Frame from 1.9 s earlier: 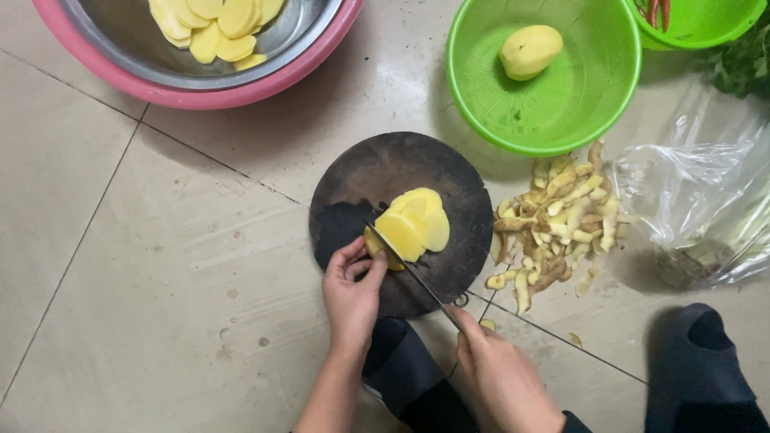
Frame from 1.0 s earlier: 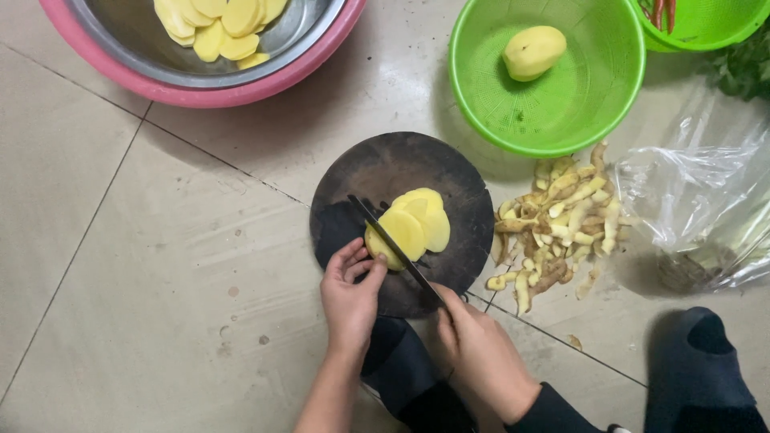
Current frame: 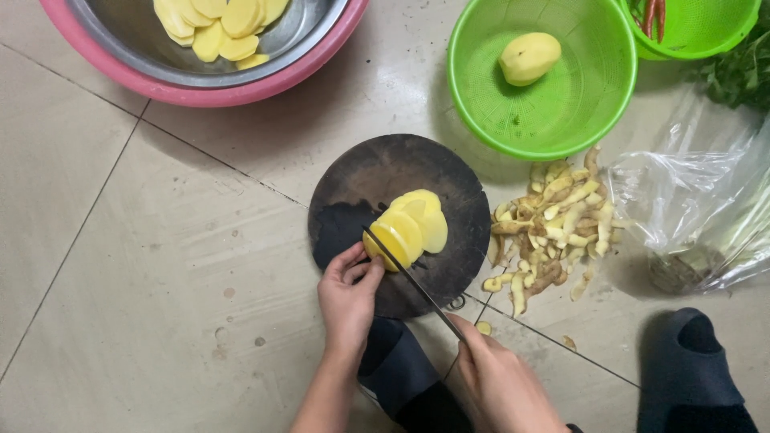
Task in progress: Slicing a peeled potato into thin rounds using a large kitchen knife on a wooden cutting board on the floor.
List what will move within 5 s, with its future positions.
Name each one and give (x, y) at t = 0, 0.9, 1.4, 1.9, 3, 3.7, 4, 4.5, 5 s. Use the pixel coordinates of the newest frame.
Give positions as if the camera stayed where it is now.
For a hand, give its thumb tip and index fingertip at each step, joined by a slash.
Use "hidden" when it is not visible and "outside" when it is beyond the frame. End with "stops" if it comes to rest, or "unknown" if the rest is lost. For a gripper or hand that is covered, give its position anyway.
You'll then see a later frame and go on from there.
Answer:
large kitchen knife with wooden handle: (421, 290) (410, 281) (401, 276) (412, 267) (421, 296) (422, 295) (418, 290) (404, 280) (426, 281)
right hand: (459, 352)/(447, 317) (438, 330)/(428, 298) (427, 318)/(418, 291) (444, 324)/(433, 292) (461, 353)/(446, 318) (463, 352)/(449, 317) (457, 343)/(443, 314) (434, 327)/(423, 298) (458, 333)/(450, 298)

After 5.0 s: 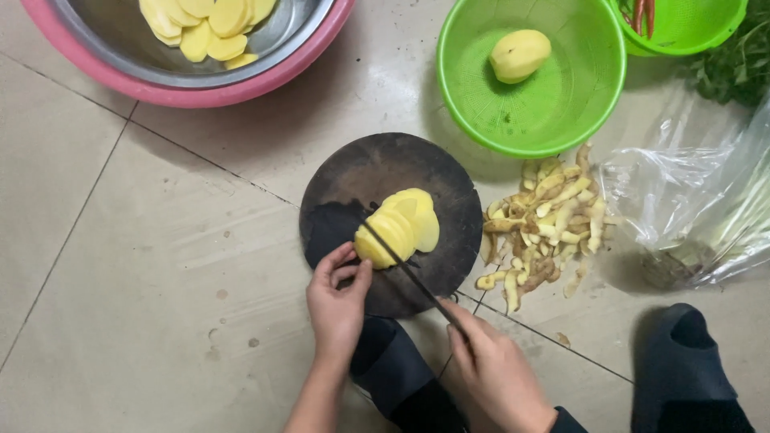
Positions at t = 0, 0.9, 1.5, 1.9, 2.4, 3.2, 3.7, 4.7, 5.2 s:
large kitchen knife with wooden handle: (417, 283) (449, 280) (420, 124) (498, 257) (574, 222) (621, 206) (471, 250) (436, 278) (434, 270)
peeled yellow potato: (396, 229) (416, 222) (307, 91) (237, 8) stops
peeled yellow potato: (520, 55) (520, 55) (520, 55) (520, 55) (534, 54) (510, 138) (393, 239) (391, 228) (390, 231)
left hand: (367, 263)/(351, 246) (433, 267)/(402, 182) unknown
right hand: (449, 334)/(441, 300) (453, 302)/(453, 311) (422, 195)/(433, 202) (490, 316)/(497, 323) (547, 278)/(554, 290) (579, 266)/(587, 279) (481, 314)/(477, 301) (482, 358)/(468, 304) (469, 337)/(459, 297)

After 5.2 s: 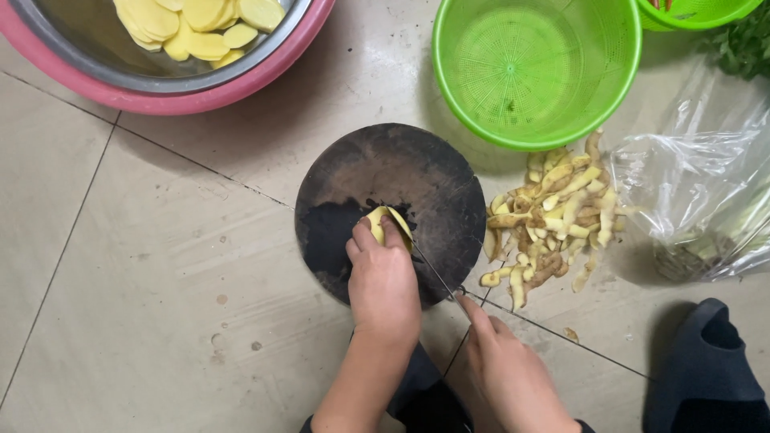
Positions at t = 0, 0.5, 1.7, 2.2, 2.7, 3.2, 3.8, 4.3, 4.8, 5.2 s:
large kitchen knife with wooden handle: (434, 271) (416, 256) (413, 250) (426, 279) (427, 273) (405, 245) (426, 283) (420, 275) (408, 252) (421, 283)
left hand: (385, 264)/(380, 218) (384, 264)/(380, 222) (384, 266)/(380, 221) (379, 265)/(377, 231) (380, 262)/(379, 232) (394, 260)/(379, 226) (388, 262)/(376, 230) (392, 260)/(381, 233) (385, 263)/(377, 233) (381, 265)/(373, 235)
right hand: (473, 340)/(462, 298) (444, 305)/(435, 265) (443, 304)/(430, 263) (466, 343)/(452, 295) (468, 342)/(455, 297) (436, 297)/(421, 256) (476, 358)/(458, 305) (459, 335)/(445, 291) (442, 302)/(426, 263) (464, 347)/(445, 297)

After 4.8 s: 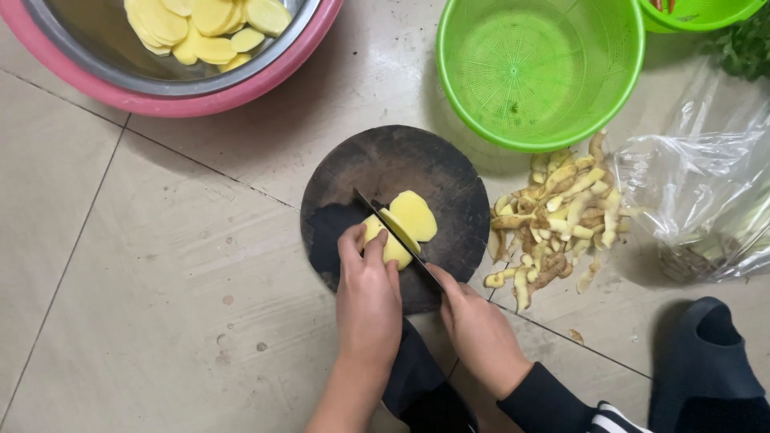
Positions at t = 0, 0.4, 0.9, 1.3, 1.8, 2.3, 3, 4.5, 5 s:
large kitchen knife with wooden handle: (411, 253) (425, 283) (430, 288) (415, 267) (408, 253) (424, 287) (417, 276) (424, 286) (423, 281)
left hand: (389, 263)/(381, 233) (386, 265)/(377, 236) (387, 264)/(378, 236) (388, 262)/(380, 236) (389, 263)/(371, 234) (388, 268)/(372, 236) (388, 264)/(377, 237) (383, 252)/(358, 231) (383, 253)/(359, 230)
right hand: (446, 302)/(430, 263) (468, 346)/(449, 297) (482, 358)/(460, 306) (453, 325)/(436, 282) (442, 302)/(425, 264) (474, 356)/(453, 303) (454, 331)/(438, 288) (467, 349)/(448, 300) (468, 350)/(449, 301)

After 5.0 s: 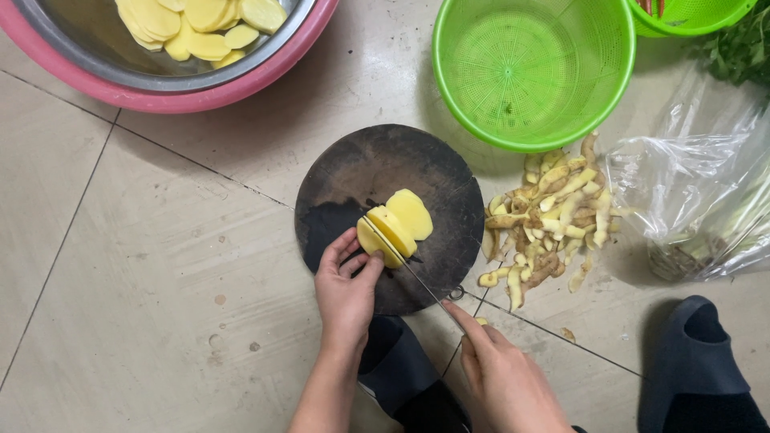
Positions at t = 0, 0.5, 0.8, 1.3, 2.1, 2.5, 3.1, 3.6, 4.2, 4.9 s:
large kitchen knife with wooden handle: (420, 280) (417, 276) (410, 266) (407, 262) (417, 277) (409, 270) (401, 263) (411, 268) (415, 278) (409, 274)
right hand: (465, 349)/(446, 300) (457, 336)/(441, 292) (443, 318)/(428, 279) (437, 306)/(420, 271) (461, 341)/(443, 296) (448, 327)/(429, 288) (428, 307)/(411, 273) (454, 332)/(433, 289) (459, 339)/(438, 297) (449, 333)/(431, 298)

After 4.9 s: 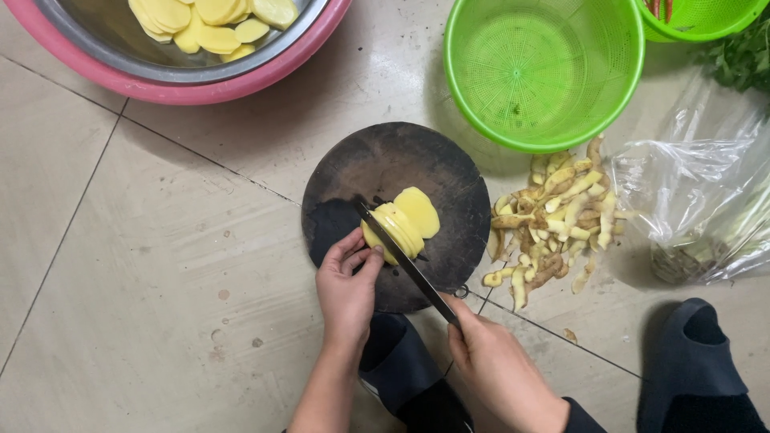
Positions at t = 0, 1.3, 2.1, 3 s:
large kitchen knife with wooden handle: (414, 272) (407, 272) (434, 260) (508, 275)
left hand: (380, 248)/(364, 229) (383, 253)/(366, 234) (416, 266)/(382, 232) (378, 282)/(371, 193)
right hand: (453, 332)/(435, 296) (433, 317)/(417, 281) (469, 316)/(460, 270) (529, 333)/(514, 328)

